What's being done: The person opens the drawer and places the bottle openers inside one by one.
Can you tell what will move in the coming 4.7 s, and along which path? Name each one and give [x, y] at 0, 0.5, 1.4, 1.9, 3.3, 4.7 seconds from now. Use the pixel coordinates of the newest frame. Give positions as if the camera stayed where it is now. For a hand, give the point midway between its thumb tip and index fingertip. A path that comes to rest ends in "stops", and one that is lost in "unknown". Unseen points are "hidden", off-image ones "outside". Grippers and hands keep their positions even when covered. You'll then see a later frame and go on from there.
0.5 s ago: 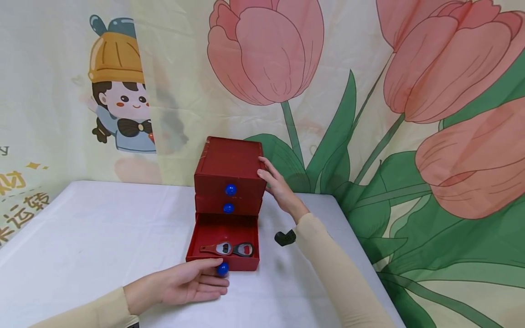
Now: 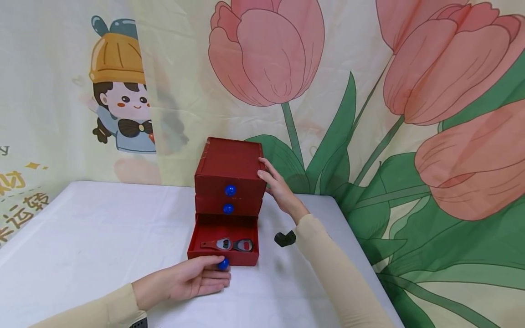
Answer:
red drawer with blue knob: [223, 249] [224, 245] [225, 238] [224, 233] [226, 224] [226, 222]
left hand: [223, 265] [223, 260] [224, 248] [223, 241] [224, 229] [225, 225]

